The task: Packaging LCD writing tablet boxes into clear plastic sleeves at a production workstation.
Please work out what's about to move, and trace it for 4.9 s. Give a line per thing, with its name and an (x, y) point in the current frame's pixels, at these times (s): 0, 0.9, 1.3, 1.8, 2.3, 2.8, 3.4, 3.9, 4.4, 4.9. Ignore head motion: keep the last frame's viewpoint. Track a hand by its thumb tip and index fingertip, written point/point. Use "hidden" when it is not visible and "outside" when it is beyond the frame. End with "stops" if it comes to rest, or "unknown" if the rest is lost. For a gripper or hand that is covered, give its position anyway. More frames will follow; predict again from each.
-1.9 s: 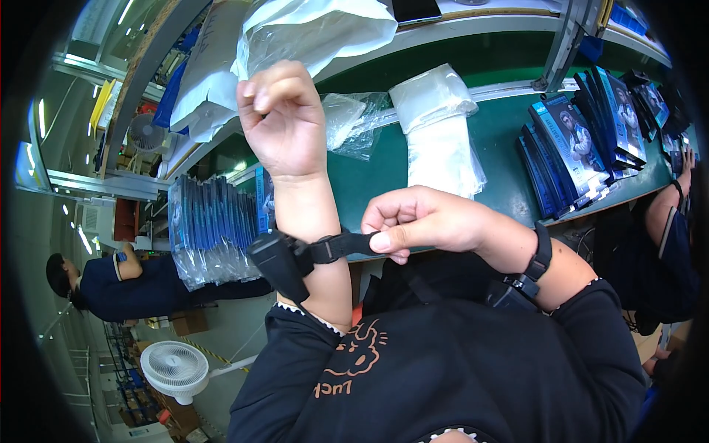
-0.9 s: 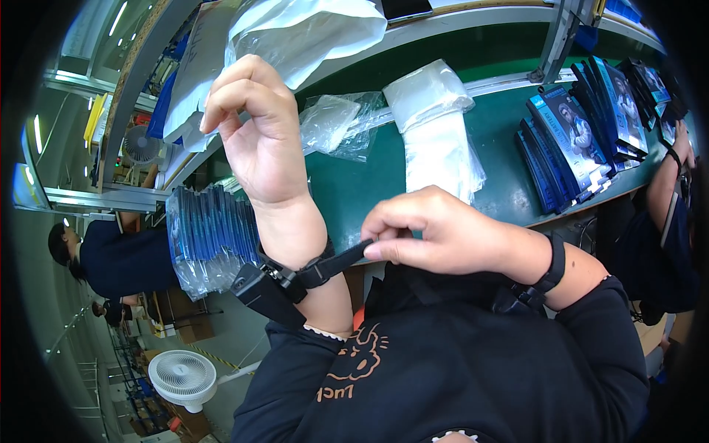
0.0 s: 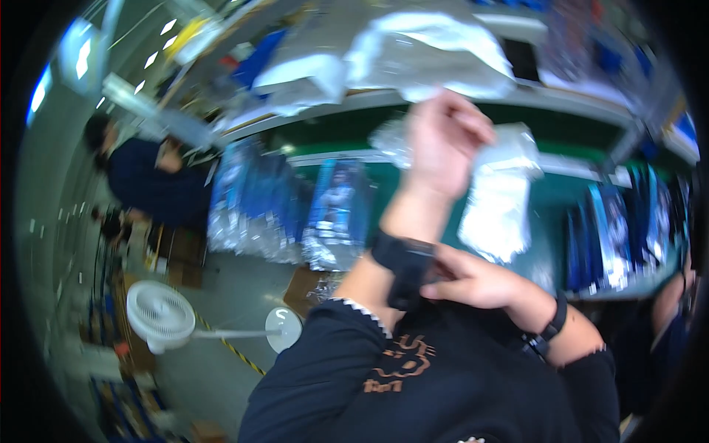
blue writing tablet box: (613, 230) (613, 230) (613, 230) (613, 230) (613, 230) (613, 230) (613, 230) (613, 230) (606, 216) (590, 214)
left hand: (447, 95)/(457, 112) (444, 160)/(442, 162) (407, 150)/(411, 151) (355, 165)/(382, 153) (376, 170)/(380, 172) (409, 143)/(409, 141) (375, 110)/(383, 109) (389, 115)/(394, 113) (469, 264)/(484, 247) (478, 243)/(483, 243)
right hand: (424, 297)/(411, 266) (410, 272)/(417, 256) (407, 266)/(414, 257) (403, 272)/(406, 255) (508, 258)/(498, 250) (495, 246)/(481, 264) (425, 253)/(421, 286) (443, 282)/(438, 303) (582, 238)/(613, 219) (570, 226)/(593, 192)

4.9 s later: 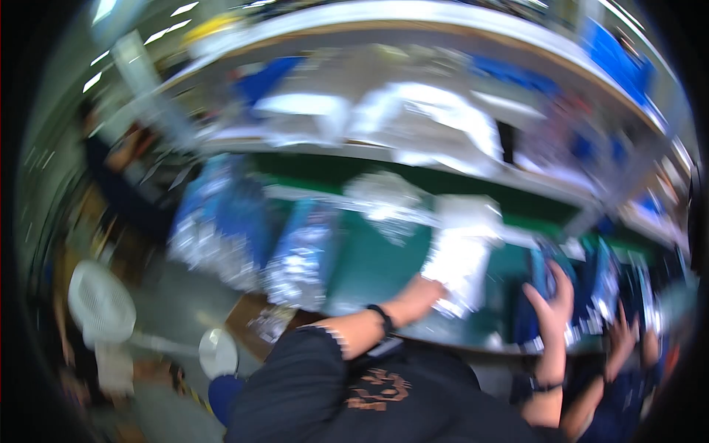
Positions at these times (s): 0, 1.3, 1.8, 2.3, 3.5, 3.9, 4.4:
blue writing tablet box: (547, 282) (470, 313) (470, 304) (479, 260) (461, 304) (374, 262) (318, 231)
clear plastic sleeve: hidden (458, 263) (460, 265) (483, 269) (461, 305) (373, 268) (313, 244)
left hand: (437, 298)/(442, 298) (450, 281)/(453, 280) (453, 275)/(449, 272) (452, 308)/(465, 312) (385, 284)/(394, 225) (339, 284)/(338, 262) (315, 263)/(309, 238)
right hand: (528, 291)/(552, 264) (473, 294)/(468, 289) (489, 294)/(488, 301) (478, 301)/(497, 266) (493, 316)/(485, 312) (495, 318)/(488, 315) (522, 313)/(519, 307)

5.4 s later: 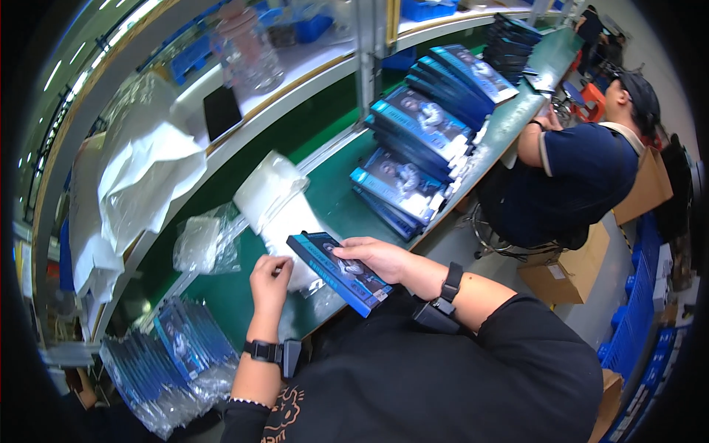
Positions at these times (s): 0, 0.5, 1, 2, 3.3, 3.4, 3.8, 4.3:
blue writing tablet box: (340, 271) (327, 288) (323, 281) (343, 251) (176, 349) (175, 345) (178, 352) (178, 352)
blue writing tablet box: (401, 183) (401, 183) (401, 183) (401, 183) (401, 183) (401, 183) (375, 190) (344, 267)
clear plastic sleeve: (297, 241) (294, 237) (299, 233) (332, 270) (182, 360) (181, 356) (185, 364) (185, 364)
left hand: (286, 266)/(286, 261) (274, 271)/(276, 267) (280, 277)/(282, 264) (295, 284)/(330, 283) (198, 365)/(179, 354) (195, 361)/(176, 350) (295, 295)/(295, 282) (286, 270)/(288, 265)
right hand: (336, 251)/(327, 256) (320, 270)/(310, 263) (316, 261)/(318, 249) (322, 249)/(311, 253) (331, 234)/(333, 235) (350, 204)/(353, 199) (372, 220)/(372, 180) (338, 243)/(331, 261)

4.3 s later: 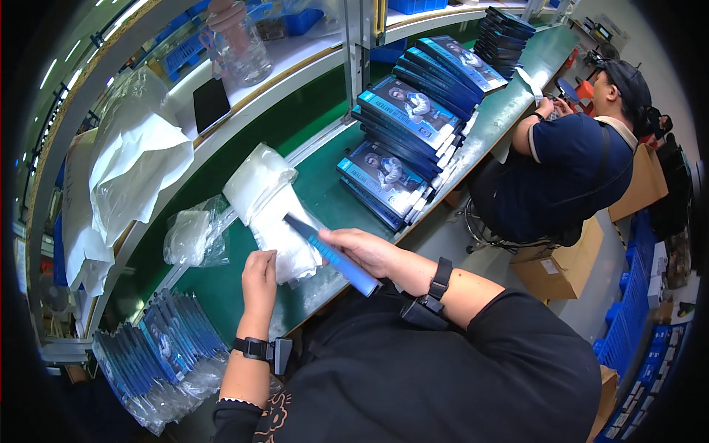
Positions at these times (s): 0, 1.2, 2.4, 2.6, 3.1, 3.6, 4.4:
blue writing tablet box: (331, 256) (319, 275) (141, 329) (163, 334) stops
clear plastic sleeve: (286, 238) (282, 234) (148, 340) (172, 346) stops
left hand: (274, 260)/(277, 255) (279, 250)/(288, 245) (172, 345)/(142, 332) (186, 348)/(152, 339) (203, 359)/(185, 381) (224, 338)/(200, 361) (232, 376)/(213, 376)
right hand: (324, 232)/(318, 250) (316, 249)/(324, 258) (329, 231)/(319, 222) (345, 205)/(336, 201) (333, 191)/(327, 190) (203, 354)/(161, 337) (183, 347)/(163, 347)

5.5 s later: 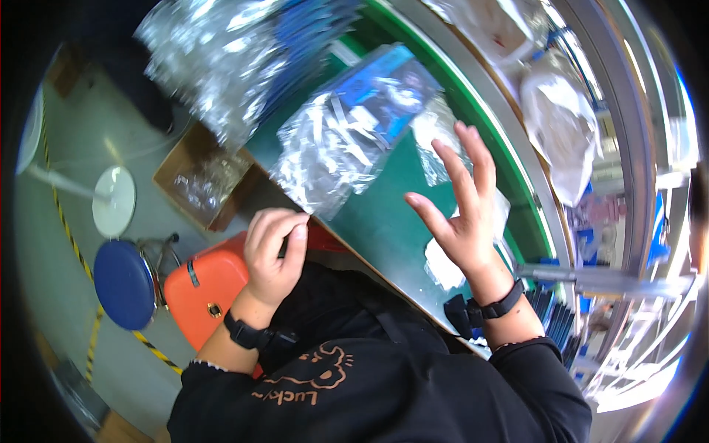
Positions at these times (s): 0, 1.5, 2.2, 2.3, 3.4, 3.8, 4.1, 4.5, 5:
blue writing tablet box: hidden (483, 313) (457, 288) (455, 287) (513, 312) (492, 302) (464, 249) (402, 85) (415, 85)
clear plastic sleeve: hidden (478, 247) (476, 241) (480, 241) (522, 294) (480, 303) (451, 249) (382, 92) (398, 91)
left hand: (305, 228)/(304, 218) (451, 243)/(454, 239) (438, 234)/(442, 235) (442, 236)/(447, 238) (502, 237)/(492, 276) (466, 251)/(462, 255) (423, 239)/(451, 194) (351, 102)/(382, 82) (385, 96)/(406, 79)
right hand: (414, 199)/(439, 147) (485, 299)/(469, 274) (457, 273)/(457, 259) (456, 273)/(455, 260) (520, 293)/(529, 289) (459, 310)/(476, 273) (485, 284)/(498, 271) (466, 300)/(492, 298) (477, 295)/(502, 303)

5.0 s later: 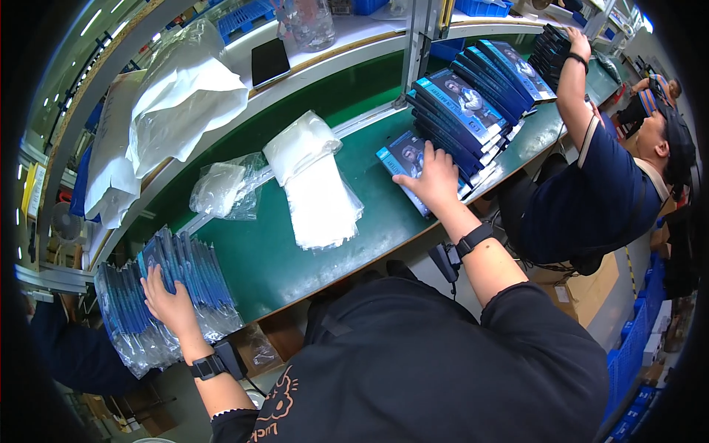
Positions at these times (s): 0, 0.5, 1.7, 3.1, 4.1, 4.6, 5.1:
blue writing tablet box: (414, 166) (388, 212) (341, 226) (136, 274) (151, 275) stops
blue writing tablet box: hidden (431, 174) (431, 174) (415, 176) (376, 217) (345, 250) (341, 242)
clear plastic sleeve: (321, 205) (321, 204) (317, 194) (142, 286) (155, 289) stops
clear plastic sleeve: hidden hidden hidden (319, 205) (322, 207) (318, 195) (319, 187)
left hand: (168, 284)/(157, 272) (304, 239)/(312, 230) (304, 226)/(306, 219) (162, 293)/(139, 275) (307, 228)/(309, 219) (296, 222)/(298, 220) (301, 221)/(299, 223)
right hand: (401, 179)/(430, 145) (395, 196)/(384, 192) (339, 211)/(347, 212) (408, 162)/(413, 146) (373, 192)/(384, 178) (339, 228)/(331, 219) (340, 221)/(344, 212)

